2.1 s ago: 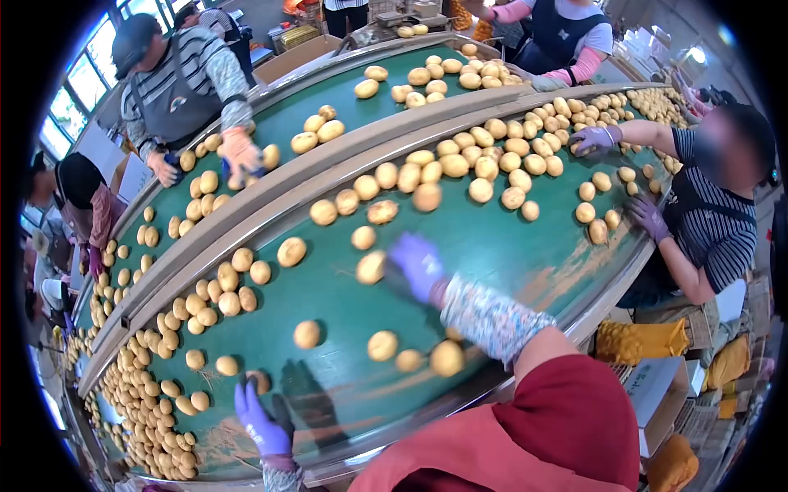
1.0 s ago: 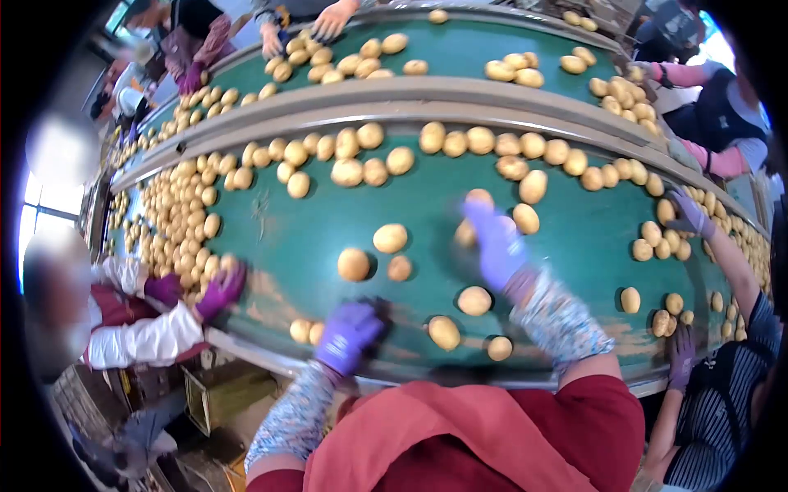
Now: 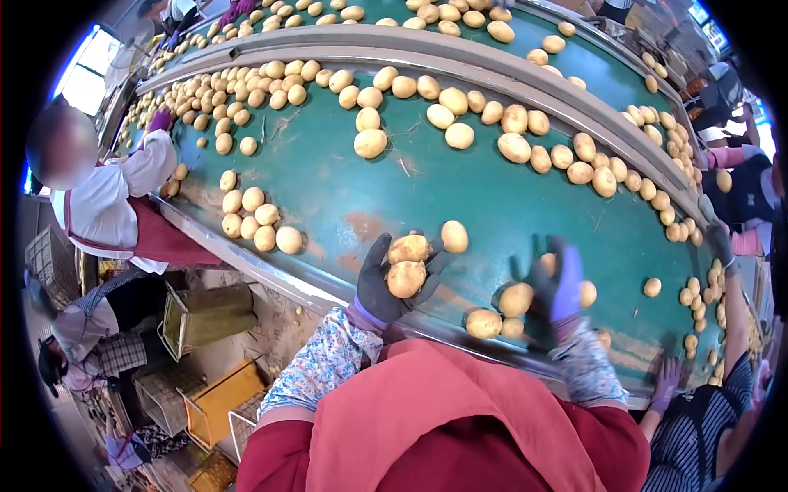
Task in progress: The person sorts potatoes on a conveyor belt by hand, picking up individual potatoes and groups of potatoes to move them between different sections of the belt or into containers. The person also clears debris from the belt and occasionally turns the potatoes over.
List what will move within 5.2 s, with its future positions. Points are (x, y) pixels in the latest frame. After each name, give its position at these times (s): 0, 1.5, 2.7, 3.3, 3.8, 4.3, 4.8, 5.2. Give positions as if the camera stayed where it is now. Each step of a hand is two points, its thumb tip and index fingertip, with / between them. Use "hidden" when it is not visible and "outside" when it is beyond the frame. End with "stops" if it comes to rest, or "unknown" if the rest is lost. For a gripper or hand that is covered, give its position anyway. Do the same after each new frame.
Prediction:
pair of blemished potatoes: (408, 264) (369, 167) hidden hidden hidden hidden hidden hidden
yellow potato: hidden hidden hidden hidden (285, 76) (209, 47) hidden hidden
left hand: (381, 240)/(414, 232) (282, 205)/(280, 175) (213, 219)/(224, 204) (200, 185)/(204, 171) (181, 139)/(183, 130) (162, 158)/(163, 148) (165, 157)/(168, 148) (149, 133)/(146, 125)
right hand: (535, 265)/(554, 237) (311, 119)/(308, 115) (220, 137)/(225, 126) (241, 99)/(255, 84) (266, 90)/(283, 81) (203, 99)/(205, 92) (185, 100)/(190, 92) (175, 94)/(186, 88)

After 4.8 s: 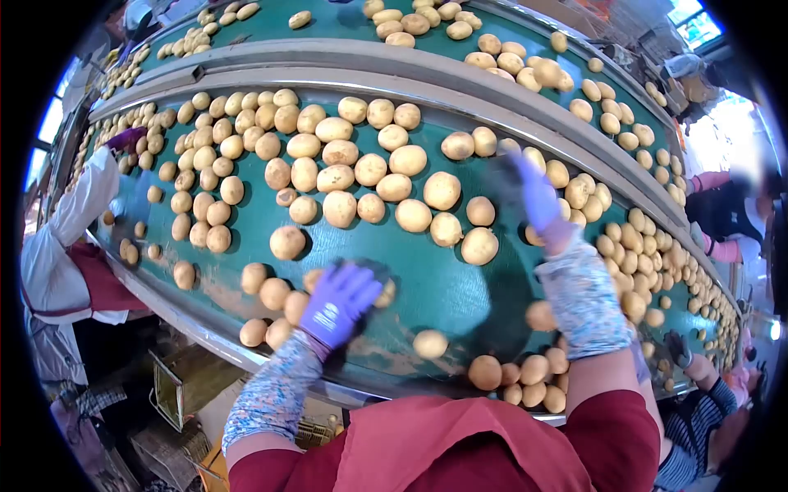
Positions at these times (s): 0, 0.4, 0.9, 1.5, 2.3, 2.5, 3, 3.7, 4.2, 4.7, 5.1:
heap of potatoes: hidden hidden hidden hidden hidden hidden (304, 206) (304, 206) (210, 229) (113, 195) (118, 172)
left hand: (359, 303)/(377, 283) (228, 216)/(209, 189) (343, 352)/(368, 342) (411, 363)/(438, 343) (439, 344)/(461, 337) (383, 335)/(398, 333) (235, 275)/(239, 247) (316, 367)/(353, 360) (228, 331)/(244, 326) (117, 229)/(120, 222) (105, 187)/(104, 184)
right hand: (491, 187)/(490, 166) (429, 143)/(439, 132) (405, 225)/(417, 196) (482, 416)/(511, 410) outside (332, 426)/(343, 428) (532, 386)/(548, 383) (509, 262)/(520, 248) (244, 192)/(262, 170) (119, 164)/(126, 154) (123, 166)/(124, 148)

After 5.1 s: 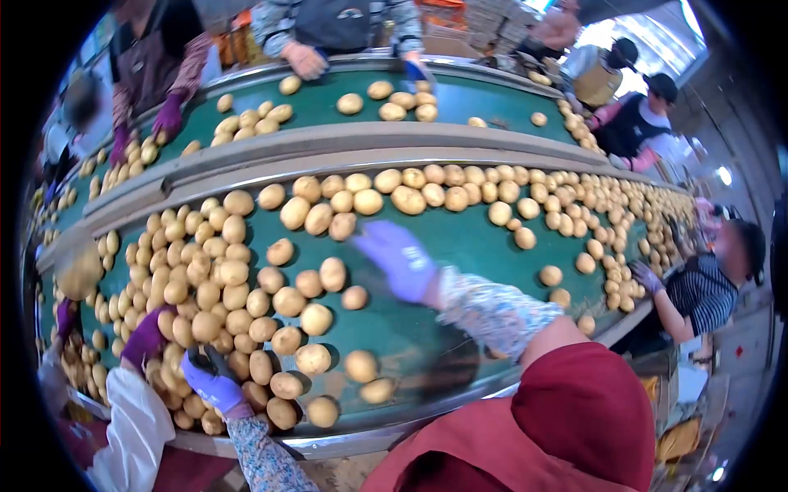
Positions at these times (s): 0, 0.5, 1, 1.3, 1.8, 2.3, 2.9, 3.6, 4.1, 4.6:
heap of potatoes: (209, 314) (231, 319) (244, 344) (244, 344) (198, 353) hidden hidden hidden hidden hidden
yellow potato: hidden hidden hidden hidden (394, 217) (303, 123) hidden hidden hidden hidden
left hand: (205, 349)/(192, 346) (261, 331)/(248, 318) (499, 359)/(493, 337) (477, 363)/(477, 338) (317, 332)/(325, 312) (157, 302)/(158, 280) (211, 379)/(209, 357) (158, 378)/(162, 363) (129, 366)/(127, 347) (186, 430)/(189, 422)
right hand: (370, 273)/(361, 236) (488, 326)/(497, 301) (537, 223)/(541, 205) (481, 221)/(480, 198) (393, 211)/(394, 196) (319, 193)/(317, 187) (308, 251)/(322, 234) (260, 211)/(276, 194) (275, 192)/(283, 181) (225, 373)/(243, 352)

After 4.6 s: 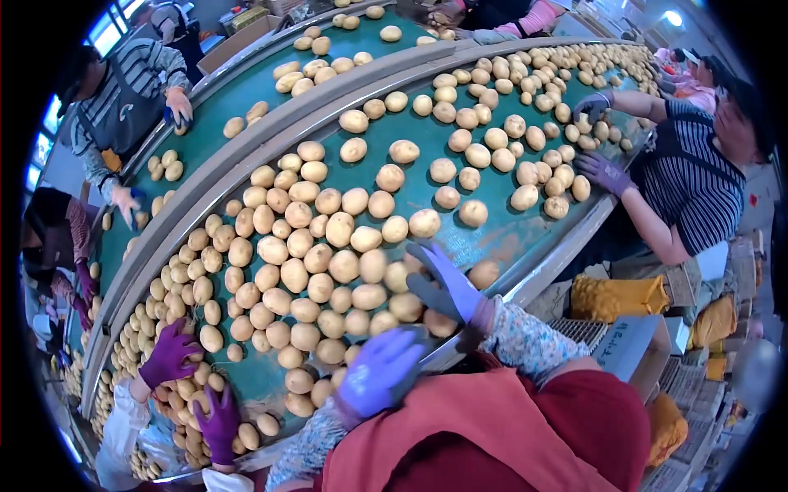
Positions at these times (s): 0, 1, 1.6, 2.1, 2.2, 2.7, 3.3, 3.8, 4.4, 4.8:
heap of potatoes: (339, 295) (258, 352) (158, 425) (119, 435) (115, 431) (115, 431) hidden hidden hidden hidden
left hand: (409, 369)/(419, 346) (371, 370)/(375, 362) (208, 441)/(207, 433) (146, 445)/(134, 439) (153, 443)/(141, 436) (182, 455)/(168, 445) (182, 450)/(172, 437) (166, 451)/(156, 439) (147, 449)/(140, 440) (149, 457)/(143, 448)
right hand: (422, 272)/(426, 244) (299, 279)/(300, 244) (172, 389)/(168, 364) (138, 369)/(128, 359) (147, 371)/(137, 358) (141, 321)/(135, 305) (140, 390)/(129, 383) (123, 396)/(120, 390) (120, 376)/(121, 364) (110, 384)/(111, 379)

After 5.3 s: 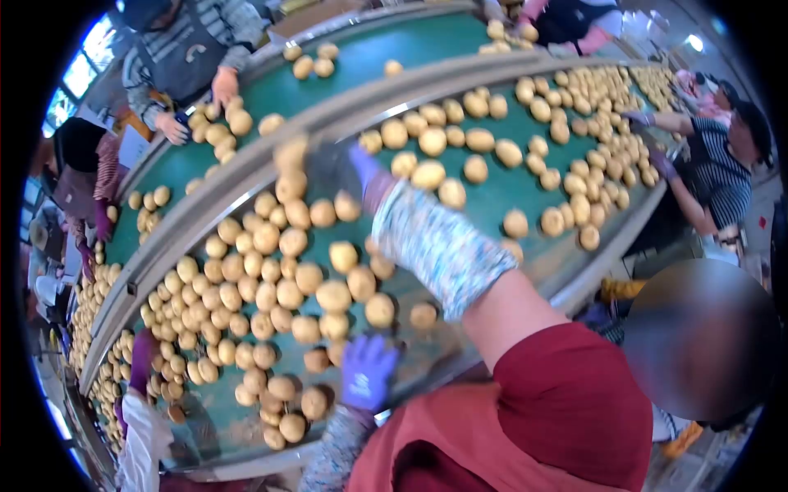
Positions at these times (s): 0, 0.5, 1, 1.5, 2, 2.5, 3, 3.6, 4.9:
group of potatoes: hidden hidden hidden (250, 392) (250, 392) (184, 417) (149, 426) (130, 436) hidden
yellow potato: hidden hidden hidden hidden hidden hidden (164, 291) (110, 299) hidden
rotten potato with straw debris: hidden hidden hidden hidden hidden hidden (143, 435) (143, 435) (153, 454)
left hand: (386, 367)/(394, 348) (321, 421)/(315, 405) (278, 440)/(276, 425) (256, 449)/(245, 432) (235, 456)/(221, 439) (279, 474)/(287, 467) (183, 422)/(180, 413) (176, 438)/(166, 427) (162, 432)/(162, 428)
right hand: (324, 177)/(322, 162) (461, 311)/(465, 289) (437, 364)/(437, 353) (396, 394)/(393, 381) (344, 374)/(361, 346) (189, 399)/(182, 371) (164, 297)/(162, 274) (134, 331)/(133, 320) (215, 489)/(214, 487)

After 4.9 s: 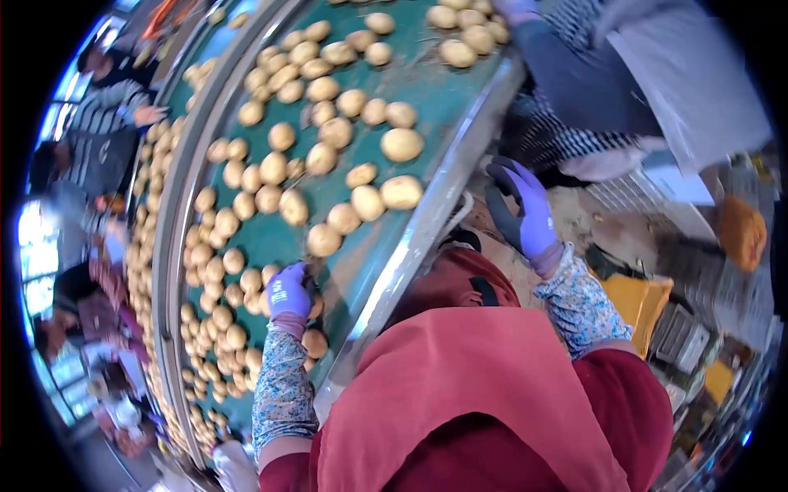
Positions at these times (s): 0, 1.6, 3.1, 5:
left hand: (310, 278)/(309, 271) (327, 356)/(316, 331) (294, 431)/(279, 423) (252, 468)/(245, 462)
right hand: (488, 193)/(488, 169) (519, 428)/(523, 419) (276, 375)/(271, 354) (180, 340)/(176, 329)

